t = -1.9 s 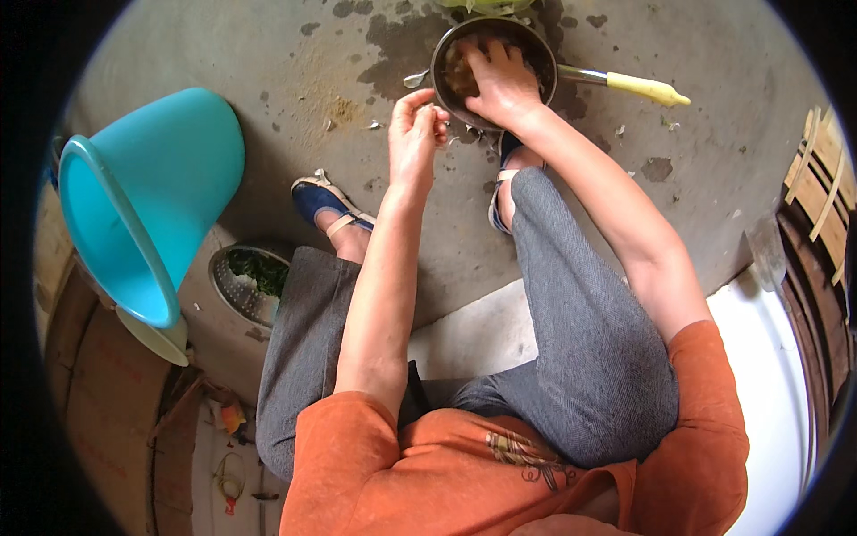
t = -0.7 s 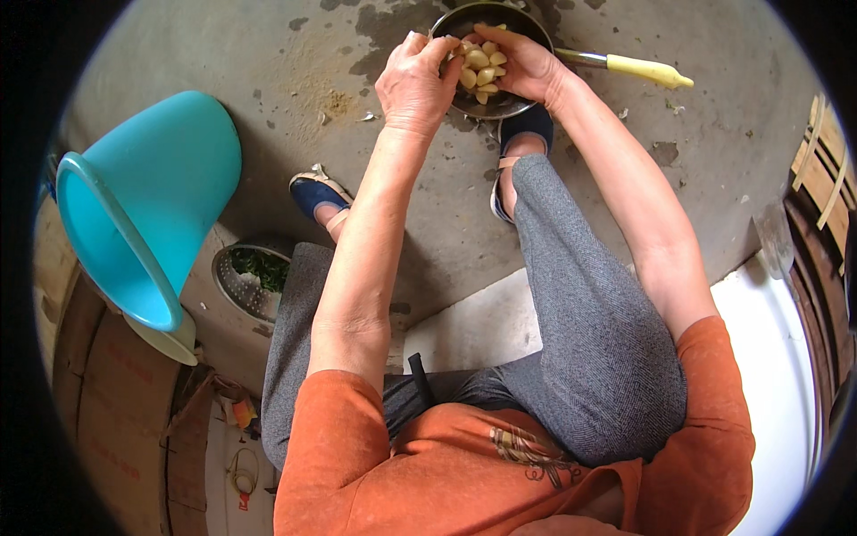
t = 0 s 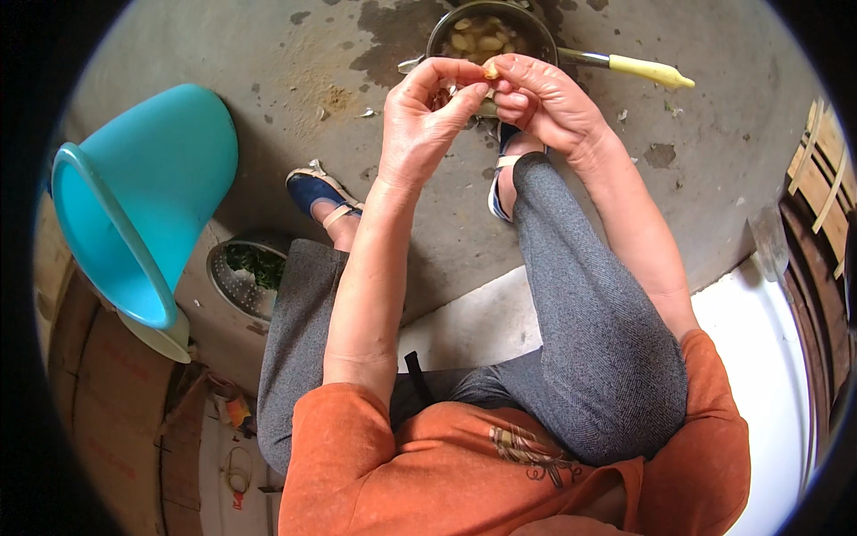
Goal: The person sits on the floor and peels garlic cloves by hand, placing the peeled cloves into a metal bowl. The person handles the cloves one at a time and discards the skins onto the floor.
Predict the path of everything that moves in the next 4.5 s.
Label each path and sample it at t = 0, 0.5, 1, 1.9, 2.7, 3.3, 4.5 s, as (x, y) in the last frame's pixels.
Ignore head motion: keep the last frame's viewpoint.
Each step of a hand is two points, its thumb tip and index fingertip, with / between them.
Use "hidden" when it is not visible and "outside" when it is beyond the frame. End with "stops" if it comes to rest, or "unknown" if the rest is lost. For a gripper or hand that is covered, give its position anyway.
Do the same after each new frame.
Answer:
small garlic clove: (491, 72) (491, 83) (485, 87) (487, 81) (483, 92) (480, 88) (486, 77)
left hand: (485, 85)/(480, 73) (479, 93)/(479, 85) (477, 89)/(471, 88) (473, 87)/(477, 75) (469, 90)/(469, 89) (476, 93)/(476, 85) (449, 88)/(453, 86)
right hand: (507, 62)/(491, 70) (503, 68)/(500, 80) (496, 73)/(488, 81) (488, 87)/(479, 71) (486, 96)/(481, 85) (488, 95)/(475, 78) (494, 84)/(480, 71)

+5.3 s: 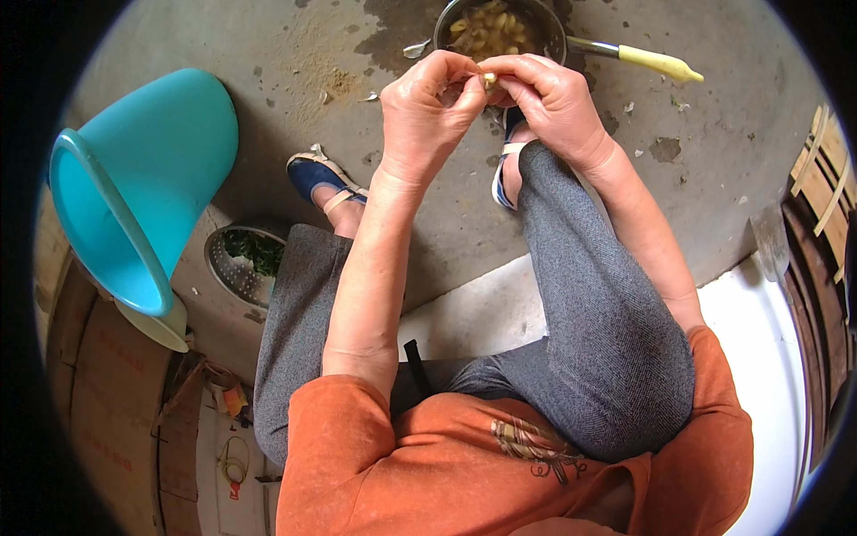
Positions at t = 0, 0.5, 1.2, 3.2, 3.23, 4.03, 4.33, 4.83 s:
left hand: (478, 77)/(473, 73) (448, 69)/(442, 51) (475, 73)/(479, 74) (414, 86)/(411, 69) (415, 86)/(414, 69) (389, 78)/(392, 74) (411, 78)/(415, 65) (428, 81)/(432, 61)
right hand: (499, 84)/(486, 66) (503, 75)/(493, 57) (504, 82)/(493, 70) (478, 48)/(468, 32) (478, 44)/(470, 30) (462, 53)/(463, 30) (454, 30)/(452, 36) (441, 38)/(441, 46)

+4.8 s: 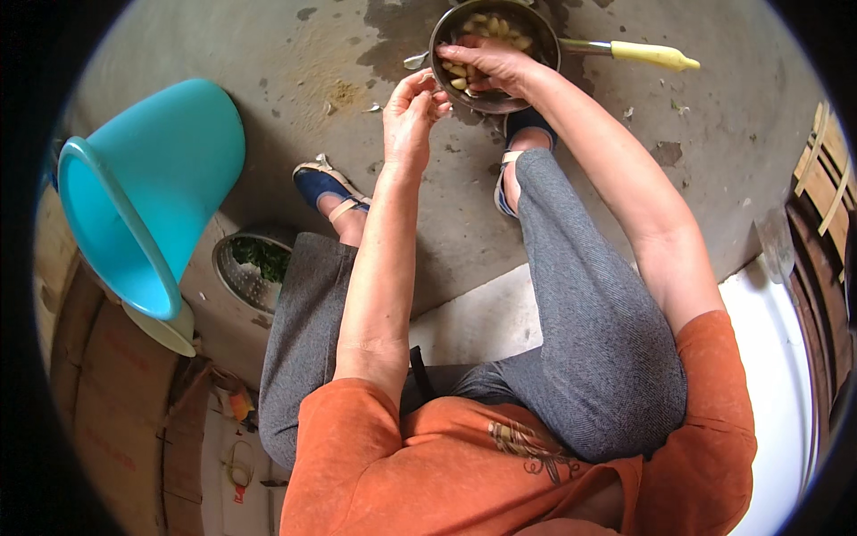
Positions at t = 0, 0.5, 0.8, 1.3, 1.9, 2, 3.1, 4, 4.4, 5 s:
plump garlic clove: hidden (474, 56) (481, 58) (479, 68) (488, 65) (483, 70) (487, 71) (490, 83) (488, 88) (494, 66)
left hand: (428, 91)/(432, 71) (462, 75)/(460, 63) (469, 78)/(467, 71) (465, 85)/(464, 77) (459, 83)/(463, 76) (454, 84)/(454, 77) (448, 75)/(445, 68) (478, 87)/(477, 79) (470, 80)/(467, 80) (477, 74)/(472, 63)
right hand: (440, 49)/(441, 56) (484, 54)/(472, 59) (492, 58)/(480, 62) (488, 67)/(484, 72) (495, 72)/(478, 66) (494, 75)/(476, 71) (508, 65)/(491, 59) (494, 95)/(483, 79) (489, 93)/(478, 81) (502, 71)/(491, 56)

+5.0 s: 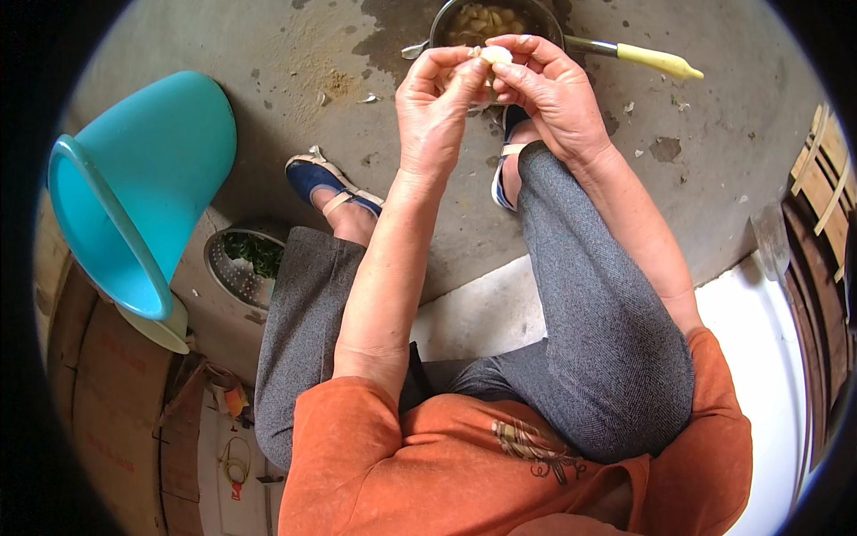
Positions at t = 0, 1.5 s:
left hand: (480, 64)/(474, 54) (454, 72)/(457, 70)
right hand: (506, 62)/(494, 47) (504, 76)/(505, 63)

